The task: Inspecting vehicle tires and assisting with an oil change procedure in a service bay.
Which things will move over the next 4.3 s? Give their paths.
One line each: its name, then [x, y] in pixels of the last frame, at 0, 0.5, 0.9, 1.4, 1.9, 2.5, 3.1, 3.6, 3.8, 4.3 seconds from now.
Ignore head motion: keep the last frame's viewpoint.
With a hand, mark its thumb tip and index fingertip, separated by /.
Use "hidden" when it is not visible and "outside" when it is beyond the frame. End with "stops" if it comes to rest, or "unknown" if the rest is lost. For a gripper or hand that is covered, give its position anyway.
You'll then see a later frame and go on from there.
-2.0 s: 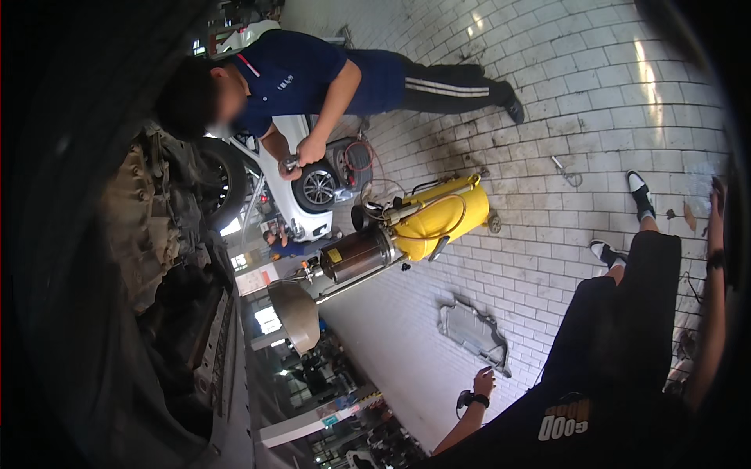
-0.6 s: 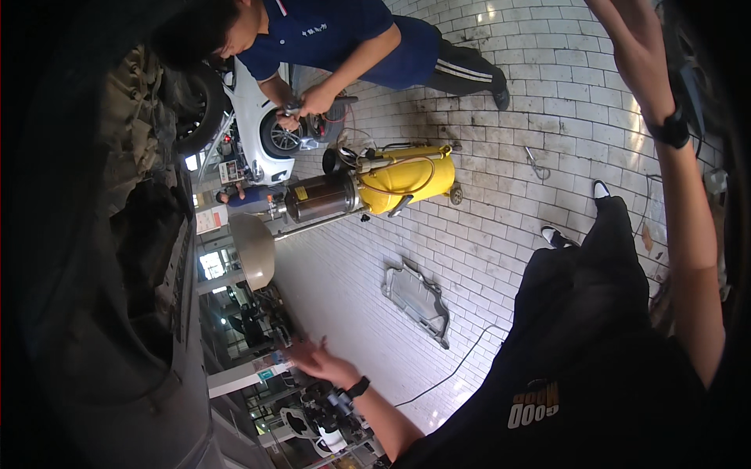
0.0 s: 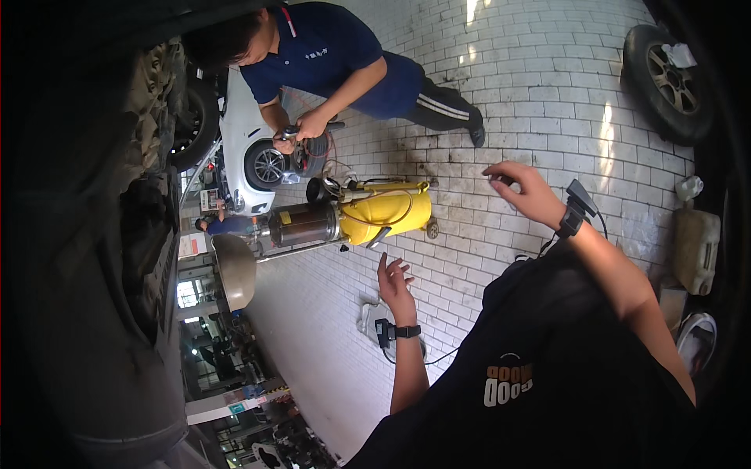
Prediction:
left hand: [400, 269]/[388, 257] [438, 325]/[438, 322] [466, 335]/[462, 332] [551, 380]/[549, 380] [585, 341]/[582, 340] [602, 332]/[599, 334] [613, 312]/[613, 309] [589, 319]/[589, 317] [598, 312]/[597, 311] [601, 313]/[601, 312]
right hand: [501, 184]/[495, 174] [624, 173]/[621, 171] [555, 195]/[551, 193] [544, 181]/[541, 181] [531, 94]/[530, 96] [528, 74]/[525, 77] [550, 73]/[550, 75] [562, 71]/[563, 73] [551, 70]/[551, 73] [562, 70]/[563, 71]

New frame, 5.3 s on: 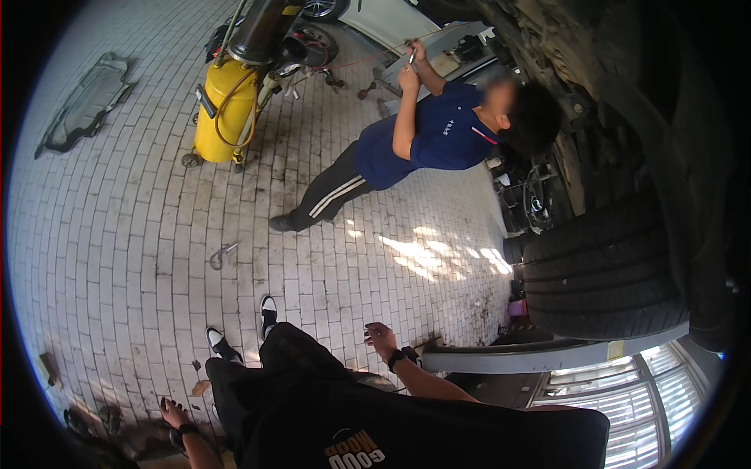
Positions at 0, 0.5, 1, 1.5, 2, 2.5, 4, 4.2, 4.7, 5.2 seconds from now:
left hand: [165, 400]/[163, 396] [166, 398]/[163, 395] [157, 383]/[155, 380] [167, 403]/[165, 400] [158, 392]/[155, 389] [166, 395]/[162, 392] [177, 411]/[172, 407] [177, 413]/[170, 409] [172, 406]/[166, 403] [170, 406]/[170, 402]

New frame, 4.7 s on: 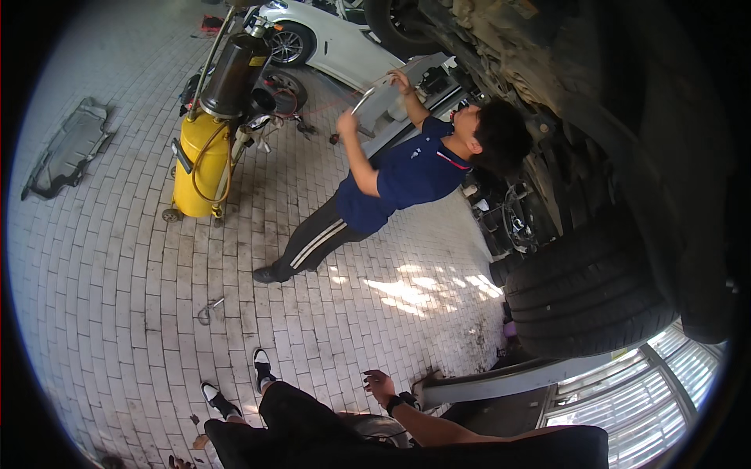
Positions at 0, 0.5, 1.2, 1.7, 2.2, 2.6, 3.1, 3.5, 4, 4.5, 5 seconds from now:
left hand: [176, 459]/[170, 456] [174, 459]/[173, 455] [167, 455]/[166, 452] [165, 446]/[162, 443] [167, 454]/[162, 451] outside outside [159, 462]/[156, 460] outside/[167, 468] stops
right hand: [368, 379]/[365, 375] [365, 375]/[361, 372] [360, 373]/[358, 370] [368, 375]/[365, 373] [366, 372]/[363, 369] [355, 368]/[351, 365] [362, 380]/[357, 378] [353, 367]/[349, 364] stops

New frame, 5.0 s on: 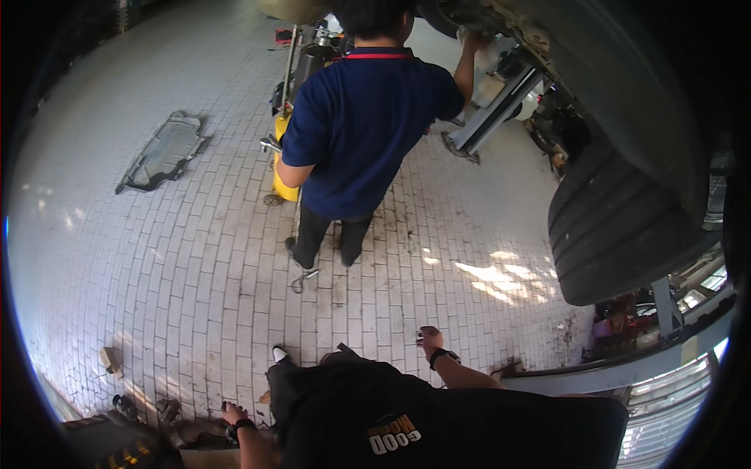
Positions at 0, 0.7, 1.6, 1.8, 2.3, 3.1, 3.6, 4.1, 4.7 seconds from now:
left hand: [227, 402]/[226, 402] [227, 397]/[225, 396] [225, 404]/[225, 404] [226, 405]/[225, 406] [224, 405]/[220, 403] [220, 420]/[216, 421] [147, 388]/[148, 387] [115, 286]/[116, 287] [112, 207]/[115, 206]
right hand: [424, 330]/[421, 329] [426, 325]/[423, 324] [423, 330]/[419, 330] [423, 330]/[419, 329] [421, 332]/[418, 329] [403, 312]/[402, 309] [321, 313]/[322, 313] [230, 291]/[233, 293] [167, 253]/[172, 253]

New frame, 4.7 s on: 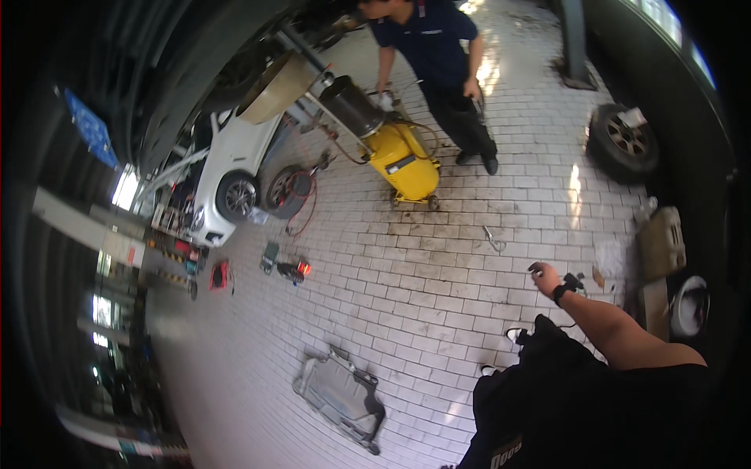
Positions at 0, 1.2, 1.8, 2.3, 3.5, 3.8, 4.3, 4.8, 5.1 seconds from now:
left hand: [429, 452]/[425, 451] [393, 335]/[387, 327] [352, 332]/[342, 326] [378, 356]/[367, 353] [390, 321]/[378, 320] [393, 327]/[381, 326] [389, 334]/[377, 334] [396, 339]/[383, 339] [398, 340]/[385, 340]
right hand: [536, 276]/[534, 272] [638, 306]/[640, 300] [601, 165]/[601, 158] [598, 183]/[596, 178] [604, 165]/[602, 161] [605, 166]/[604, 162] [599, 157]/[597, 154] stops

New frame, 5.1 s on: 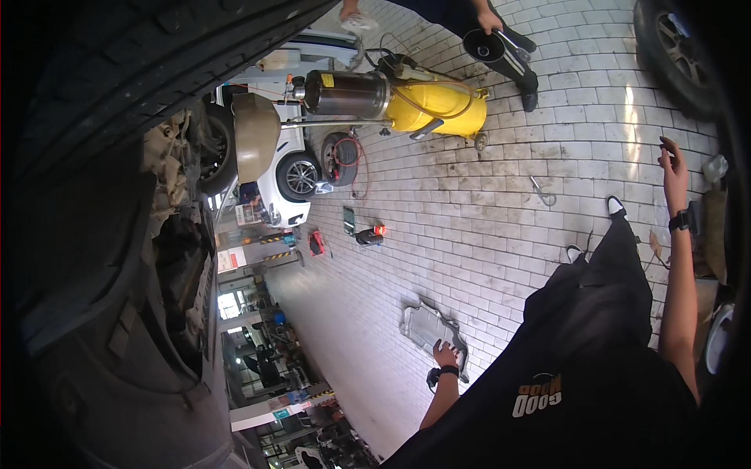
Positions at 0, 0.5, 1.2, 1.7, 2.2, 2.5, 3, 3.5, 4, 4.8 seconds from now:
left hand: [447, 343]/[440, 339] [451, 348]/[444, 344] [458, 353]/[452, 349] [488, 379]/[483, 375] [441, 382]/[440, 376] [376, 393]/[366, 388] [391, 384]/[380, 379] [554, 394]/[552, 393] [533, 404]/[536, 399] [473, 396]/[478, 390]
right hand: [664, 150]/[663, 138] [671, 154]/[671, 144] [678, 173]/[677, 160] [672, 266]/[676, 252] [704, 208]/[705, 192] unknown

